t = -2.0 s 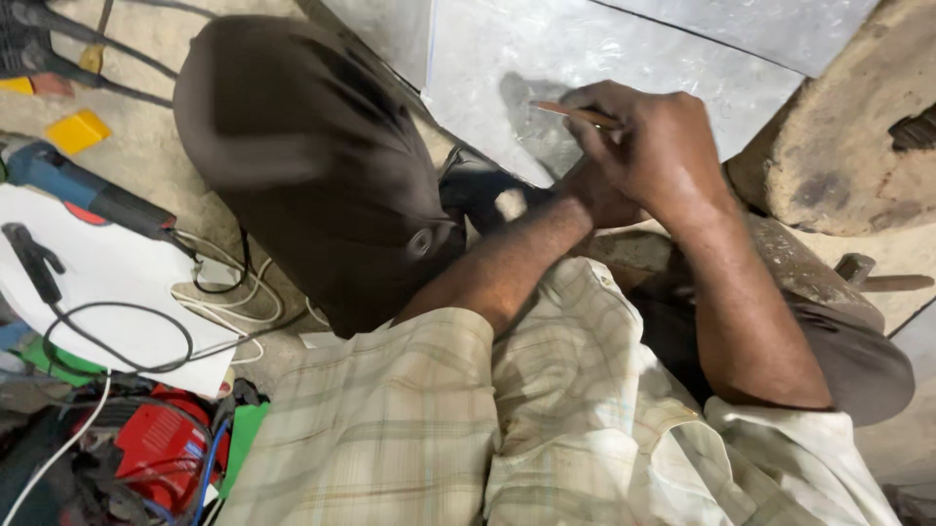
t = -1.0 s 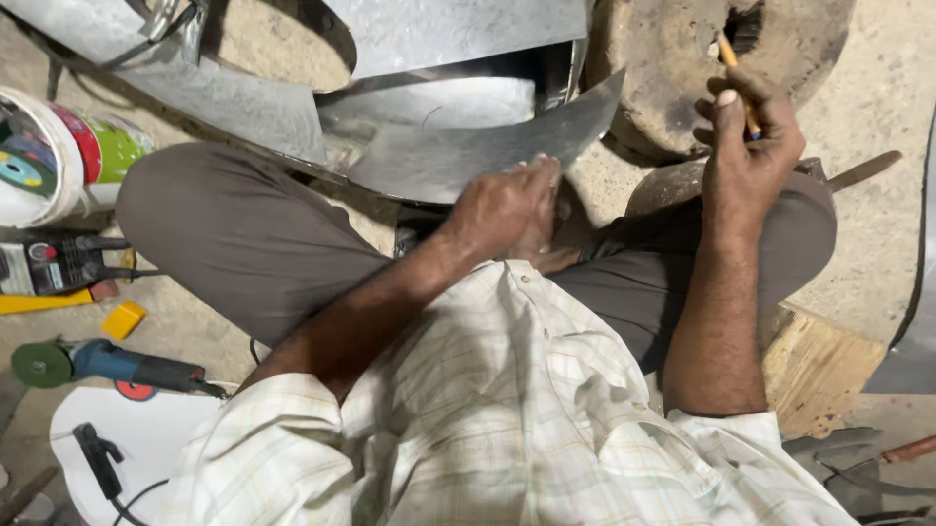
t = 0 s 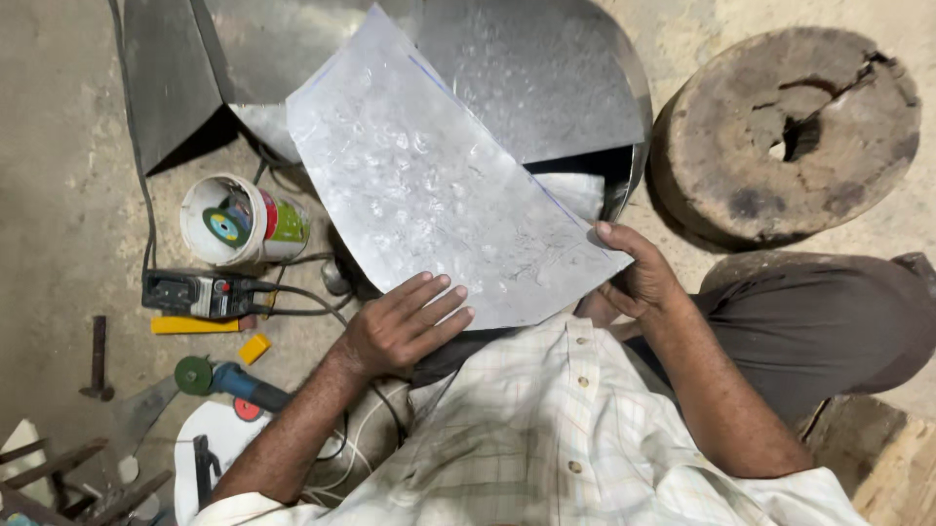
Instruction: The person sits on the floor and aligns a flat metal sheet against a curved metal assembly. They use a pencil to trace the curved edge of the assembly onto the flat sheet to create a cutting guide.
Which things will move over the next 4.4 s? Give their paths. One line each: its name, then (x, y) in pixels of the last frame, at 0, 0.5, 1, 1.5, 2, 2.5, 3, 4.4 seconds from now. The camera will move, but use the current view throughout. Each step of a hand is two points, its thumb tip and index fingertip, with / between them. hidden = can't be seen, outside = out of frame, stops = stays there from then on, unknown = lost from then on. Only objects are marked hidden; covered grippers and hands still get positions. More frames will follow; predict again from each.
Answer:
flat galvanized metal sheet with blue traced lines: (431, 190) (413, 185) (416, 191) (407, 174) (397, 139) (400, 143) (387, 147) (340, 180)
orange pencil with blue end: (666, 196) (629, 225) (595, 250) (629, 232) (621, 227) (612, 219) (617, 204) (645, 200)
left hand: (451, 318)/(470, 302) (358, 241)/(331, 221) (343, 221)/(354, 218) (325, 193)/(340, 190) (327, 180)/(341, 175) (326, 185)/(339, 179) (316, 187)/(329, 181) (278, 214)/(271, 199)
right hand: (620, 217)/(573, 227) (568, 271)/(541, 258) (609, 244)/(584, 241) (658, 215)/(621, 224) (668, 202)/(612, 217) (629, 217)/(607, 217) (622, 225)/(628, 205) (637, 210)/(639, 198)

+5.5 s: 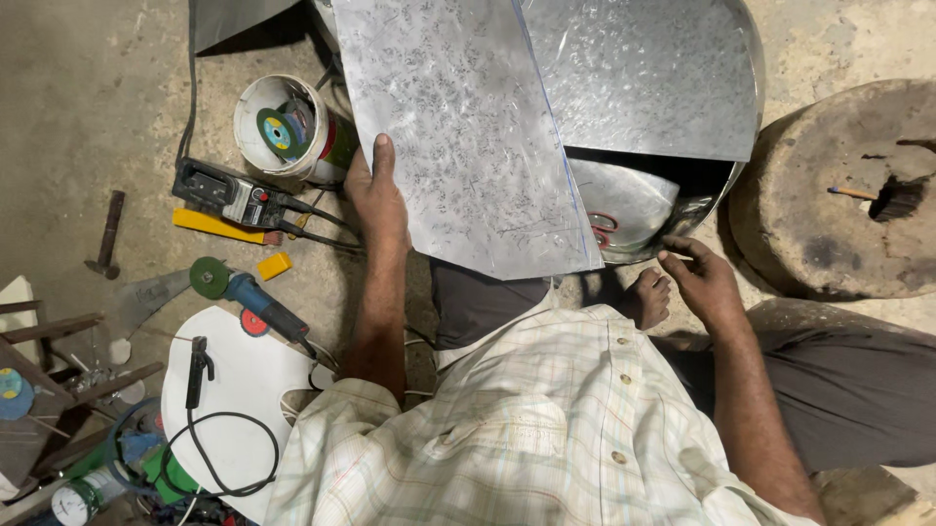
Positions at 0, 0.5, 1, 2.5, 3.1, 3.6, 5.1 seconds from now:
flat galvanized metal sheet with blue traced lines: (456, 124) (443, 126) (326, 147) (326, 154) (328, 152) (330, 159) (330, 169)
left hand: (379, 138)/(386, 123) (376, 145)/(379, 131) (300, 196)/(305, 189) (302, 211)/(313, 207) (303, 213)/(313, 204) (304, 213)/(316, 203) (302, 216)/(307, 205)
right hand: (661, 258)/(665, 241) (625, 303)/(628, 278) (610, 303)/(612, 278) (616, 302)/(614, 279) (610, 281)/(618, 228) (611, 280)/(610, 263) (620, 302)/(615, 294)

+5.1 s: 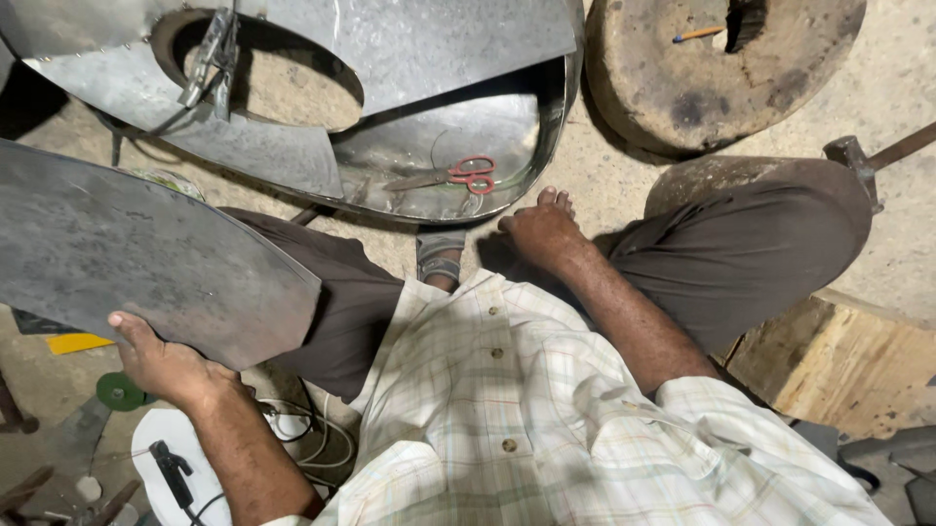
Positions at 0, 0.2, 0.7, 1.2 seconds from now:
flat galvanized metal sheet with blue traced lines: (124, 251) (137, 259) (134, 260) (192, 237)
left hand: (111, 321)/(126, 298) (110, 323)/(131, 296) (122, 328)/(144, 305) (151, 309)/(171, 296)
right hand: (520, 235)/(515, 228) (520, 274)/(524, 266) (501, 222)/(494, 208) (480, 236)/(481, 221)

